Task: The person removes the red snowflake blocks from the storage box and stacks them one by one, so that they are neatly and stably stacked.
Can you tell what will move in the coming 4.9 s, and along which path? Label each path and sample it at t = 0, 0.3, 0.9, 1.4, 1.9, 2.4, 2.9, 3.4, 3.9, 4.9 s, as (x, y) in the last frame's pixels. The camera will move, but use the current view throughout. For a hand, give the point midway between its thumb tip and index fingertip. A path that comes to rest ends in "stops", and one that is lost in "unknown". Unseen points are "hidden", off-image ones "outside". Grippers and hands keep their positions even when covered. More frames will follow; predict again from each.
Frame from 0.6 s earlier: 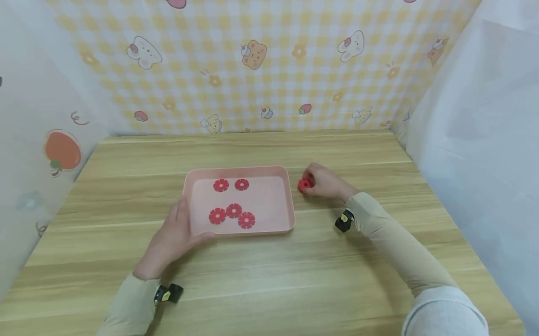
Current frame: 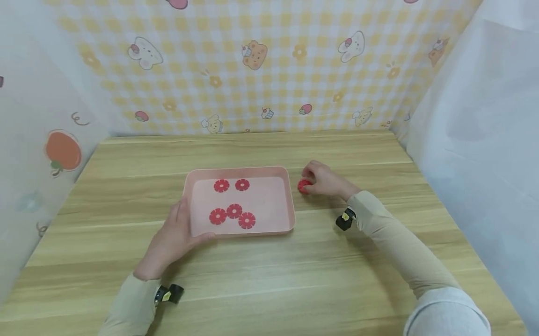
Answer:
red snowflake block: (218, 217) (218, 217) (218, 217) (218, 217) (217, 217) (216, 218) (224, 205) (244, 192) (278, 182) (304, 186)
right hand: (300, 183) (286, 177) (247, 184) (221, 208) (210, 222) (210, 223) (219, 209) (240, 195) (274, 183) (302, 188)

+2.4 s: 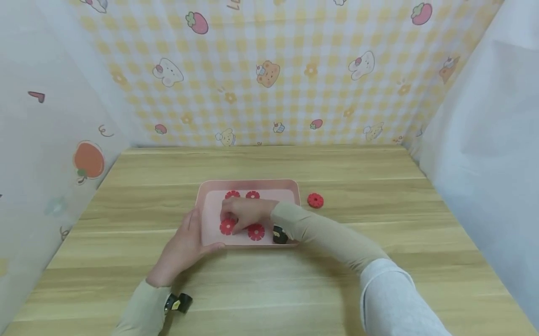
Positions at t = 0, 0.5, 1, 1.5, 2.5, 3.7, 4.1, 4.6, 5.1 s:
red snowflake block: (227, 227) (235, 214) (255, 202) (288, 193) (314, 197) stops
right hand: (221, 232) (230, 218) (251, 204) (284, 194) (312, 199) (312, 194) (297, 187) (266, 190) (248, 206)

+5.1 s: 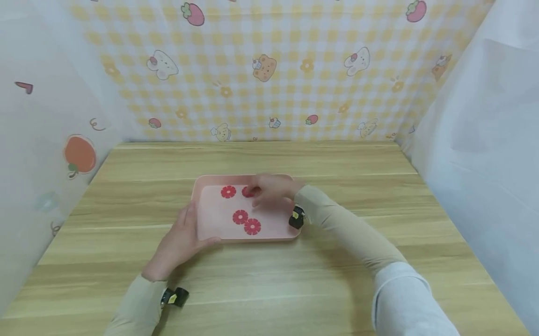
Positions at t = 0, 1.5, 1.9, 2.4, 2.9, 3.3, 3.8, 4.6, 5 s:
red snowflake block: (248, 191) (242, 198) (241, 200) (246, 192) (273, 182) (294, 181) (311, 191) stops
right hand: (244, 201) (236, 201) (235, 203) (241, 194) (268, 184) (290, 184) (309, 193) (303, 188) (277, 189)

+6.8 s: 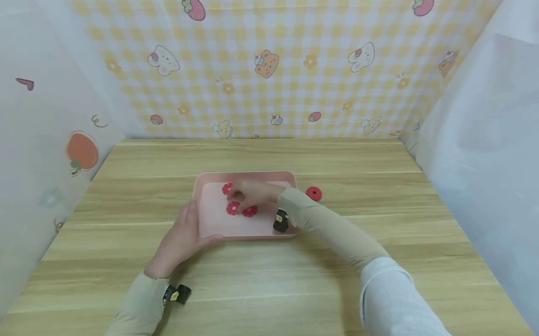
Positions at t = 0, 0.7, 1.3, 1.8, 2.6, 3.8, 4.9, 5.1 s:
red snowflake block: (233, 208) (233, 208) (249, 194) (285, 181) (314, 190) stops
right hand: (228, 210) (227, 212) (242, 197) (279, 184) (311, 190) (268, 184) (242, 212) (242, 212)

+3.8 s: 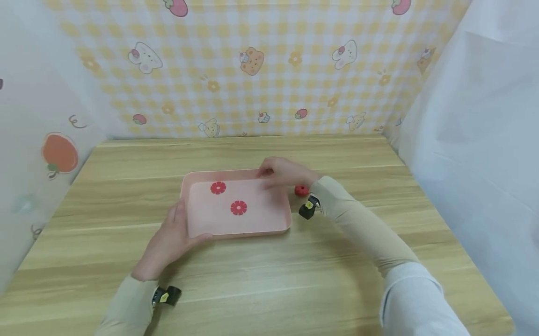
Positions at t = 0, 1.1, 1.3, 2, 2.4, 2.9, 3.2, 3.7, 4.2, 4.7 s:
red snowflake block: (238, 207) (237, 207) (237, 206) (234, 200) (245, 183) (277, 176) (293, 177) (301, 185) stops
right hand: (257, 181) (231, 211) (231, 211) (229, 203) (240, 185) (272, 178) (288, 179) (298, 186) (297, 183) (277, 177)

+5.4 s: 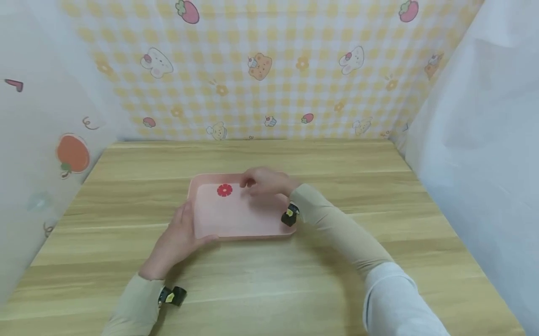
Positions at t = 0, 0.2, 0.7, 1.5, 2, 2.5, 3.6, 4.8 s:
red snowflake block: (225, 190) (225, 190) (224, 194) (226, 194) (224, 198) (230, 190) (279, 171) (304, 179)
right hand: (241, 190) (231, 196) (226, 201) (221, 198) (221, 201) (226, 195) (275, 174) (301, 181)

